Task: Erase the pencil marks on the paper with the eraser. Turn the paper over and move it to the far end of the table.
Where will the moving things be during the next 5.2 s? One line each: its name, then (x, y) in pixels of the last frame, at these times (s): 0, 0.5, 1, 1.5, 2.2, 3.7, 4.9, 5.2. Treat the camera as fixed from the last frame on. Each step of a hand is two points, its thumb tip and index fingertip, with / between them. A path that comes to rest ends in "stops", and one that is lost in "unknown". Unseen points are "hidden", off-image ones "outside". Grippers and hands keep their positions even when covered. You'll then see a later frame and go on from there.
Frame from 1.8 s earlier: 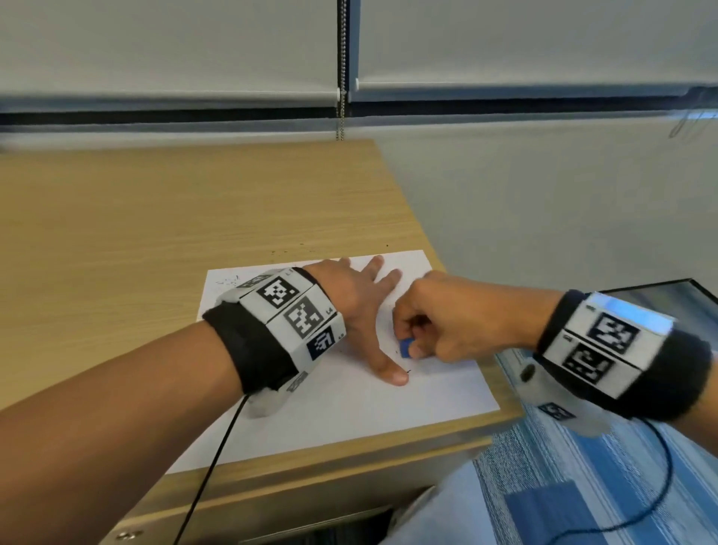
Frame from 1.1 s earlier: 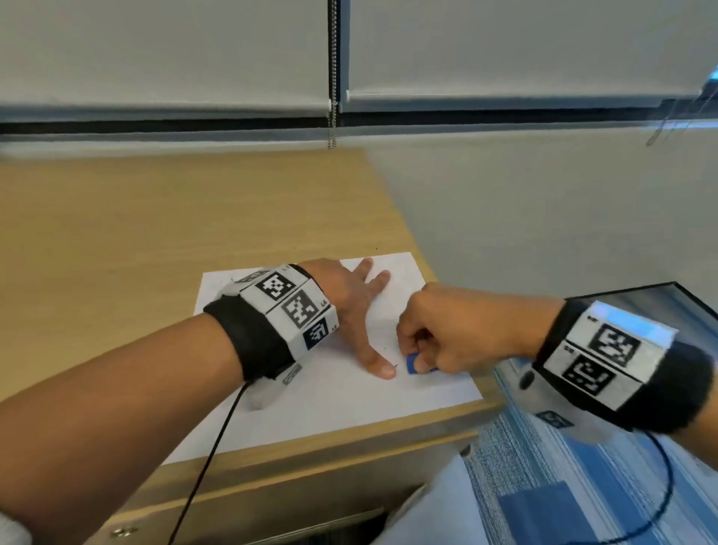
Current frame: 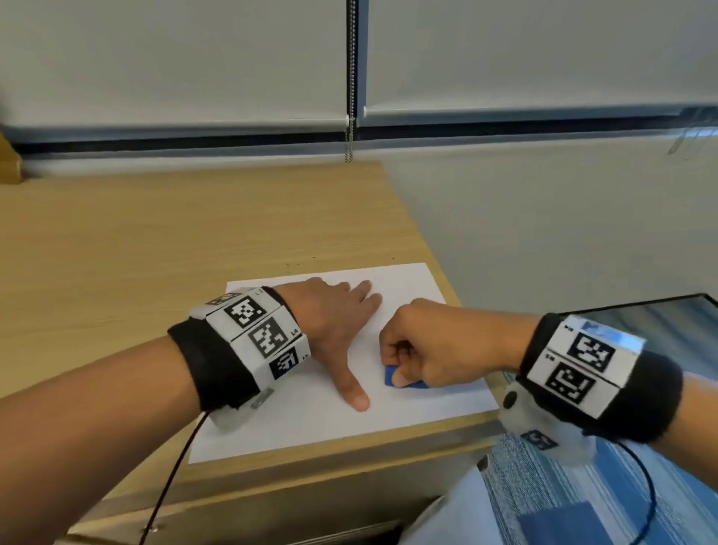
blue eraser: (401, 379) (387, 329) (364, 336) (369, 265) (370, 267) (402, 265) (380, 236) (369, 235)
left hand: (362, 408)/(380, 293) (362, 407)/(379, 290) (360, 406)/(376, 287) (372, 344)/(365, 285) (370, 345)/(360, 261) (359, 354)/(405, 271) (331, 335)/(332, 260) (256, 308)/(255, 263)
right hand: (388, 370)/(396, 366) (379, 326)/(395, 327) (369, 330)/(388, 333) (375, 271)/(383, 271) (372, 282)/(378, 278) (402, 288)/(409, 287) (383, 238)/(381, 238) (380, 262)/(376, 256)

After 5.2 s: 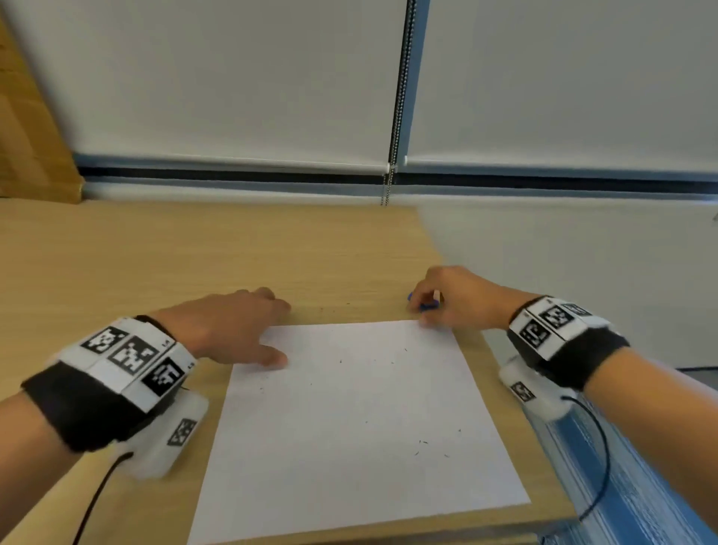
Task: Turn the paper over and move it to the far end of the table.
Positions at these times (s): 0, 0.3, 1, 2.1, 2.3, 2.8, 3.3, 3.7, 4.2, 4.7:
white paper sheet: (353, 416) (354, 414) (357, 348) (333, 266) (332, 238) (321, 258) (293, 205) (308, 230) (316, 231) (321, 234)
blue eraser: (421, 301) (421, 301) (421, 301) (421, 301) (421, 301) (421, 301) (413, 293) (371, 229) (370, 236) (376, 241)
dark eraser shavings: (432, 447) (432, 447) (346, 366) (285, 400) stops
left hand: (289, 356)/(291, 306) (263, 347)/(275, 315) (254, 266)/(260, 270) (210, 237)/(212, 239) (198, 228)/(202, 223) (196, 235)/(200, 234) (202, 179)/(200, 183) (237, 203)/(237, 202) (254, 213)/(249, 204) (294, 290)/(286, 263)
right hand: (417, 318)/(412, 310) (418, 339)/(413, 321) (444, 255)/(441, 254) (457, 246)/(451, 237) (457, 229)/(455, 217) (434, 264)/(437, 256) (424, 300)/(419, 296) (383, 238)/(380, 236) (379, 240)/(378, 240) (392, 256)/(398, 248)

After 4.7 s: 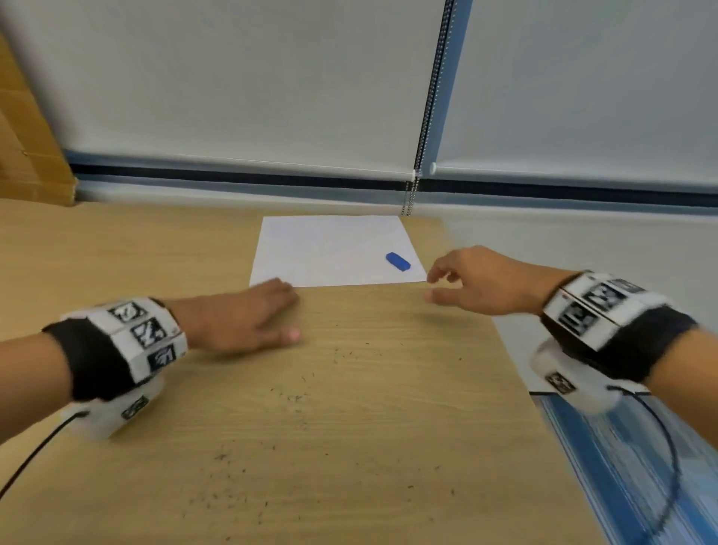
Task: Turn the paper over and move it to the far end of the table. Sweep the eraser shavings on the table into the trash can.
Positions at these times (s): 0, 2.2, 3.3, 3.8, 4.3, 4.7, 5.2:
dark eraser shavings: (286, 461) (286, 461) (286, 461) (329, 474) (393, 493) (468, 515) (510, 507)

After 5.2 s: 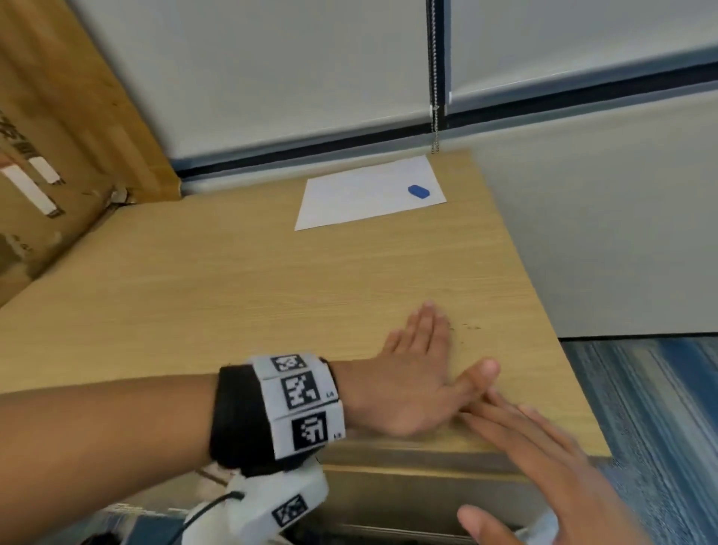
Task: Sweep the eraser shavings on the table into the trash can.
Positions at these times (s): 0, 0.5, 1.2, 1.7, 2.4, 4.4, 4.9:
dark eraser shavings: (462, 328) (489, 342) (489, 342) (489, 342) (489, 342) (489, 342) (496, 344)
brown plastic trash can: hidden (620, 473) (620, 473) (620, 473) (620, 473) hidden (708, 404)
left hand: (493, 371)/(440, 316) (426, 363)/(371, 310) (464, 324)/(416, 278) (425, 370)/(365, 311) (465, 272)/(396, 267) unknown
right hand: (450, 510)/(442, 414) (465, 509)/(451, 463) (493, 488)/(497, 508) (514, 518)/(502, 522) (552, 532)/outside unknown

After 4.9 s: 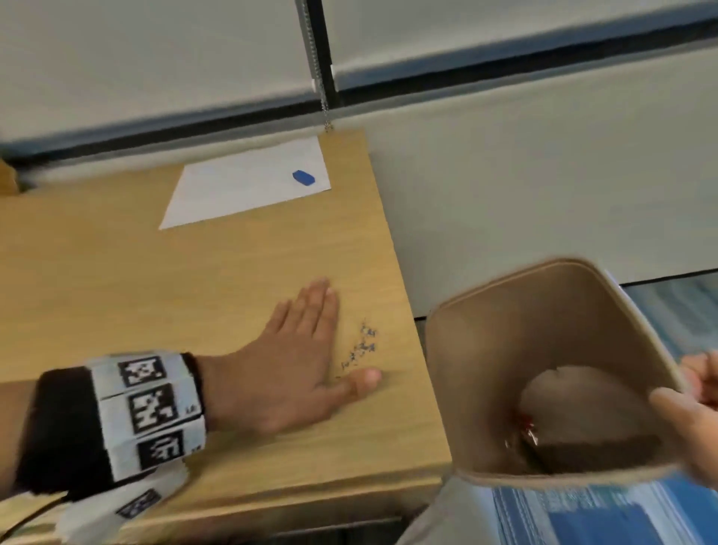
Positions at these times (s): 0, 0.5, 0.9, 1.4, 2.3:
dark eraser shavings: (361, 347) (390, 354) hidden hidden hidden
brown plastic trash can: (555, 376) (569, 375) (584, 374) (570, 376) (569, 374)
left hand: (386, 376)/(341, 287) (352, 349)/(285, 284) (589, 370)/(484, 304) (365, 378)/(304, 315) (491, 402)/(431, 319)

